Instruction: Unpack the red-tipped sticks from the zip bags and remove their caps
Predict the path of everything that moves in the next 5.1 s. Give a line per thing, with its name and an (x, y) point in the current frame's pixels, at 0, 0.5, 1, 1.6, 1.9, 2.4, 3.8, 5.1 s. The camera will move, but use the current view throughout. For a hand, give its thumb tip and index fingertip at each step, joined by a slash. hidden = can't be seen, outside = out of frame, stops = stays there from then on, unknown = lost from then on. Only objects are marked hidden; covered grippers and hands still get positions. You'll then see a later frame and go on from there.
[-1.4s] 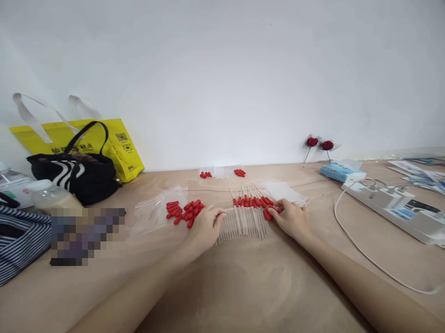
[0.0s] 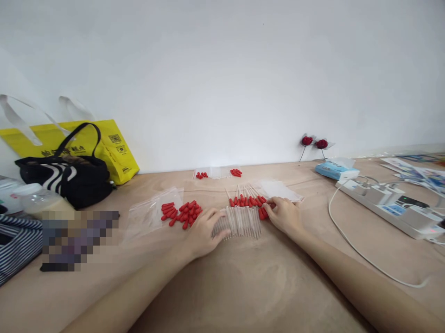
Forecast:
clear stick: hidden hidden (249, 188) (234, 237) (234, 240) (235, 242) (229, 210) hidden
red cap: hidden hidden (254, 196) (245, 237) (243, 239) (244, 241) (267, 210) hidden
left hand: (226, 229)/(227, 216) (215, 242)/(217, 217) (220, 241)/(217, 213) (233, 239)/(237, 236) (234, 239)/(234, 239) (230, 239)/(230, 243) (226, 214)/(226, 210) (222, 242)/(225, 245)
right hand: (266, 204)/(266, 206) (239, 196)/(246, 199) (250, 195)/(253, 200) (249, 237)/(249, 237) (244, 240)/(243, 237) (250, 241)/(246, 241) (268, 204)/(270, 210) (254, 193)/(256, 198)

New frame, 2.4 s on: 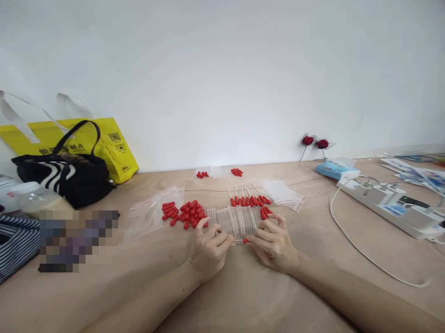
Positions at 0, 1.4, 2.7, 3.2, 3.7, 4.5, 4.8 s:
clear stick: (237, 241) (230, 210) hidden hidden hidden hidden hidden
red cap: (246, 240) (268, 209) hidden hidden hidden hidden hidden
clear stick: hidden hidden (248, 185) (240, 232) (238, 234) (238, 239) (239, 239)
red cap: hidden hidden (257, 194) (250, 231) (245, 234) (245, 239) (246, 239)
left hand: (232, 238)/(231, 243) (228, 214)/(227, 209) (224, 242)/(227, 245) (241, 232)/(245, 225) (238, 233)/(241, 231) (234, 236)/(240, 236) (233, 235)/(236, 236)
right hand: (252, 241)/(248, 241) (269, 203)/(271, 210) (256, 193)/(257, 198) (252, 231)/(251, 231) (247, 235)/(245, 230) (252, 239)/(247, 238) (253, 238)/(248, 237)

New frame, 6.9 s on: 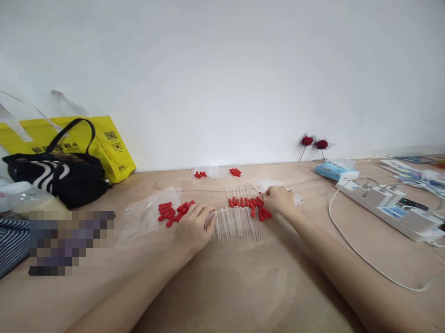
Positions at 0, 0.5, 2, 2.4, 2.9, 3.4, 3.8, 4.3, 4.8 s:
clear stick: (259, 190) (228, 237) (215, 230) (210, 210) (211, 216) hidden hidden hidden hidden
red cap: (266, 196) (237, 237) (254, 222) (270, 205) (270, 210) hidden hidden hidden hidden
clear stick: hidden hidden hidden hidden hidden (254, 191) (254, 192) (232, 238) (227, 241)
red cap: hidden hidden hidden hidden hidden (260, 201) (259, 201) (244, 237) (235, 241)
left hand: (213, 215)/(215, 211) (229, 240)/(232, 235) (211, 232)/(215, 233) (209, 214)/(213, 213) (211, 215)/(212, 210) (217, 217)/(221, 214) (221, 241)/(224, 244) (226, 242)/(231, 238) (229, 239)/(233, 237)
right hand: (264, 195)/(267, 199) (245, 236)/(246, 240) (257, 219)/(253, 217) (268, 206)/(273, 209) (270, 203)/(273, 214) (265, 194)/(266, 198) (260, 196)/(264, 200) (251, 234)/(252, 241) (237, 241)/(234, 234)

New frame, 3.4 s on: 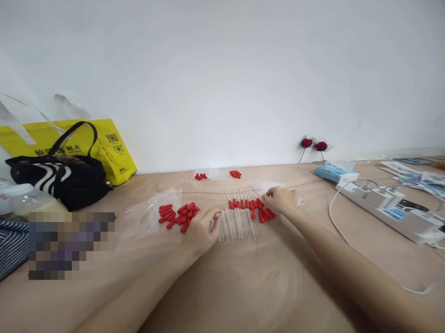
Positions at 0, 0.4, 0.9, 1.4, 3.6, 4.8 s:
clear stick: (254, 193) (255, 194) (233, 241) (228, 243) hidden hidden
red cap: (261, 203) (260, 203) (245, 239) (236, 243) (275, 210) hidden
left hand: (218, 219)/(222, 216) (222, 243)/(225, 246) (227, 244)/(232, 240) (230, 241)/(234, 239) unknown
right hand: (266, 196)/(267, 200) (261, 198)/(265, 202) (252, 236)/(253, 243) (238, 243)/(235, 236) (275, 206)/(275, 211) (260, 215)/(256, 216)

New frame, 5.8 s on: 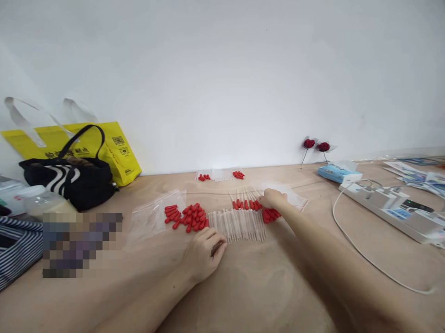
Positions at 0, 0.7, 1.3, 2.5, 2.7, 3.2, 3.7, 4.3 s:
clear stick: (255, 194) (234, 241) (234, 243) (175, 207) (173, 201) (203, 206) (212, 214) (214, 217)
red cap: (259, 203) (242, 239) (242, 242) (263, 214) (265, 213) (247, 214) (246, 216) (273, 199)
left hand: (222, 242)/(225, 247) (234, 240)/(238, 238) (232, 240)/(234, 244) (178, 211)/(181, 209) (177, 209)/(177, 207) (203, 211)/(204, 208) (210, 218)/(212, 212) (215, 215)/(215, 211)
right hand: (260, 198)/(264, 200) (247, 238)/(246, 241) (245, 242)/(248, 244) (264, 215)/(261, 214) (264, 214)/(261, 213) (250, 211)/(250, 211) (246, 217)/(251, 223) (272, 198)/(275, 204)

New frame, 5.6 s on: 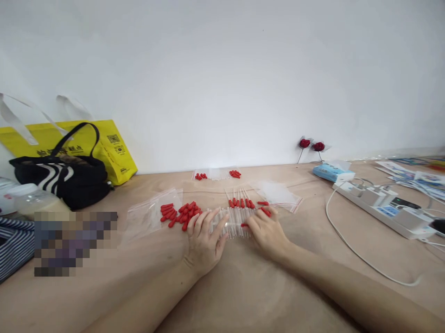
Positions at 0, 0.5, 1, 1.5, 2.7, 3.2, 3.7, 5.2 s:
clear stick: (234, 225) (227, 237) (225, 234) (210, 207) (219, 214) hidden hidden hidden
red cap: (245, 225) (234, 236) (241, 231) (261, 192) hidden hidden hidden hidden
clear stick: hidden hidden hidden (247, 194) (247, 194) (248, 193) (242, 181) (233, 242)
red cap: hidden hidden hidden (251, 204) (251, 204) (252, 202) (247, 194) (241, 241)
left hand: (226, 232)/(228, 219) (224, 235)/(228, 237) (217, 231)/(221, 234) (210, 210)/(212, 213) (219, 216)/(220, 211) (230, 228)/(233, 223) (218, 236)/(222, 231) (230, 239)/(230, 242)
right hand: (247, 221)/(247, 225) (237, 236)/(235, 233) (246, 232)/(245, 235) (260, 194)/(259, 197) (256, 203)/(256, 204) (250, 196)/(252, 196) (247, 188)/(246, 192) (241, 242)/(243, 240)

